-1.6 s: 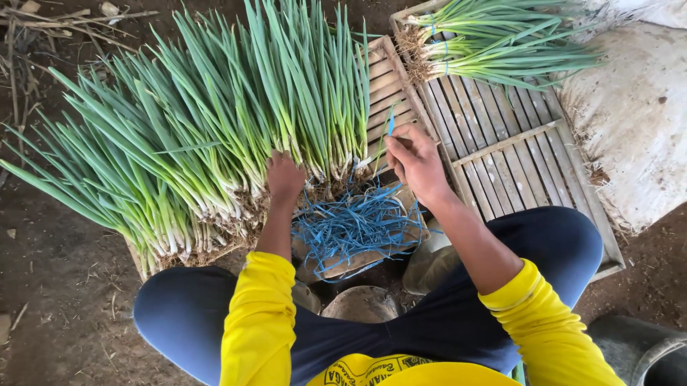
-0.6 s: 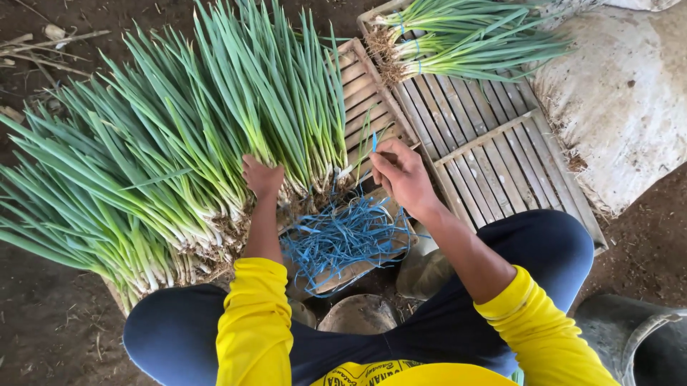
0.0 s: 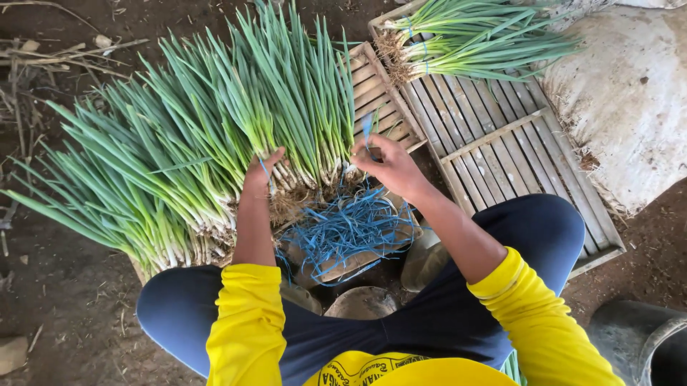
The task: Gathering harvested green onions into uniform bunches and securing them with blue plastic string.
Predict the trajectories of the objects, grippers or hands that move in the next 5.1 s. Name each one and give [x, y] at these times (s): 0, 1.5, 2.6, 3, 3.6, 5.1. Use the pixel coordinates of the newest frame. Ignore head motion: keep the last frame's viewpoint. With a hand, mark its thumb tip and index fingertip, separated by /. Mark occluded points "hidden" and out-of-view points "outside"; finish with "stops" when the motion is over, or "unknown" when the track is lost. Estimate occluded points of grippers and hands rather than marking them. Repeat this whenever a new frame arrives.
bunch of green onions: [249, 113] [271, 116] [257, 121] [259, 125] [256, 132] [240, 142]
piece of blue plastic string: [367, 128] [341, 170] [358, 168] [334, 196] [335, 201] [326, 187]
left hand: [284, 149]/[269, 154] [302, 181]/[296, 163] [278, 166]/[277, 153] [274, 145]/[265, 156] [290, 162]/[263, 165] [304, 170]/[262, 172]
right hand: [353, 157]/[355, 153] [345, 178]/[340, 160] [335, 189]/[340, 173] [314, 227]/[327, 191] [332, 233]/[336, 200] [321, 188]/[324, 179]

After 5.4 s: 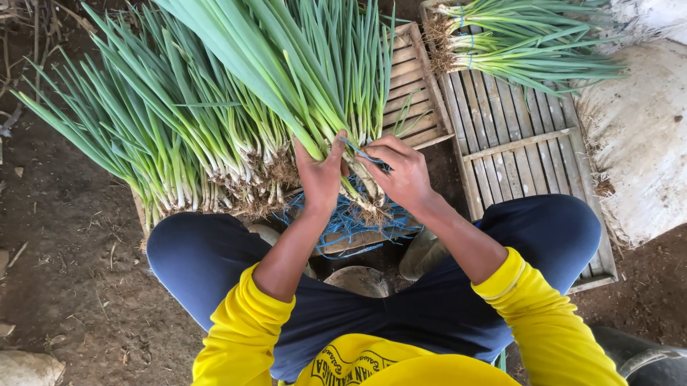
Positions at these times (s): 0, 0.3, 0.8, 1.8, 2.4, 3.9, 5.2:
bunch of green onions: [292, 91] [290, 88] [244, 79] [237, 86] [246, 77] [335, 93] [283, 86]
piece of blue plastic string: [364, 155] [369, 164] [391, 181] [365, 171] [392, 162] [380, 147] hidden
left hand: [343, 130]/[295, 127] [341, 128]/[289, 126] [291, 101]/[252, 107] [295, 103]/[241, 106] [295, 91]/[256, 103] [358, 153]/[350, 139] [345, 110]/[304, 115]
right hand: [361, 155]/[364, 153] [359, 161]/[363, 159] [389, 178]/[392, 194] [364, 179]/[365, 173] [392, 170]/[387, 163] [373, 154]/[375, 154] [391, 144]/[386, 134]

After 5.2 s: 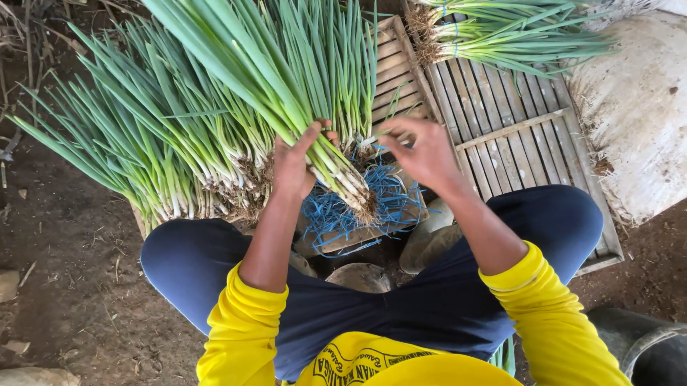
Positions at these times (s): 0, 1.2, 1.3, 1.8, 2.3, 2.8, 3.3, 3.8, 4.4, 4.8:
bunch of green onions: [268, 91] [296, 89] [297, 89] [295, 89] [303, 89] [302, 90] [308, 92] [307, 91] [279, 86] [209, 103]
single green onion leaf with white sheath: hidden hidden hidden hidden hidden hidden hidden [352, 80] [313, 86] [380, 74]
left hand: [331, 111]/[293, 119] [323, 133]/[318, 115] [332, 135]/[315, 112] [332, 139]/[322, 121] [330, 137]/[336, 114] [336, 142]/[322, 120] [347, 145]/[318, 116] [350, 136]/[313, 109] [333, 119]/[283, 109] [272, 114]/[243, 117]
right hand: [381, 142]/[375, 132] [340, 179]/[349, 156] [343, 172]/[354, 155] [350, 160]/[357, 143] [356, 158]/[360, 151] [359, 154]/[361, 151] [363, 157]/[365, 155] [355, 159]/[365, 161] [353, 154]/[356, 162] [367, 149]/[369, 154]

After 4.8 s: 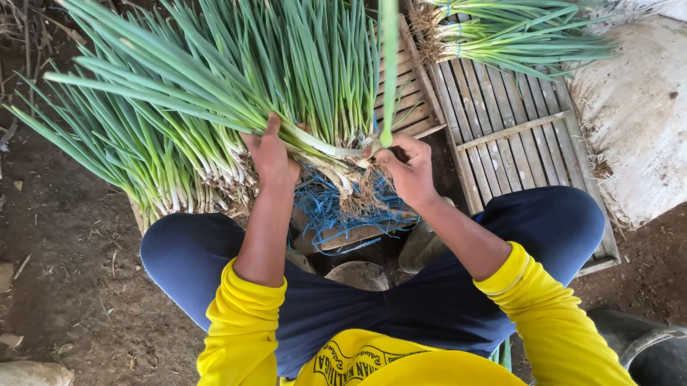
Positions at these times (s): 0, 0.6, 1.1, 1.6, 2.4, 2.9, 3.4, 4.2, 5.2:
bunch of green onions: [215, 96] [203, 94] [166, 98] [224, 77] [266, 88] [287, 93] [276, 86] [273, 74] [207, 19]
piece of blue plastic string: [375, 122] [431, 104] [408, 150] [427, 159] hidden hidden hidden hidden hidden
single green onion leaf with white sheath: [389, 70] [493, 82] [515, 93] [397, 96] [410, 131] stops
left hand: [277, 110]/[247, 112] [261, 108]/[225, 119] [226, 103]/[200, 111] [285, 96]/[236, 96] [322, 106]/[277, 113] [287, 120]/[286, 124] [318, 120]/[276, 122] [319, 123]/[312, 108] [263, 83]/[249, 70]
right hand: [372, 146]/[374, 152] [416, 130]/[415, 137] [461, 122]/[461, 123] [412, 101]/[413, 89] [341, 186]/[344, 176] [347, 171]/[350, 159] [334, 198]/[348, 160] [360, 138]/[359, 137] [330, 157]/[337, 148]

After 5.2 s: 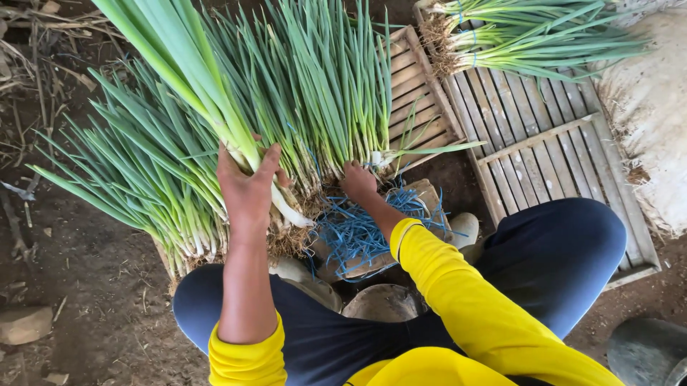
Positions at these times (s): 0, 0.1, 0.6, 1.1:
right hand: [342, 183]/[349, 172] [344, 182]/[349, 171] [311, 188]/[313, 178] [315, 182]/[322, 176]

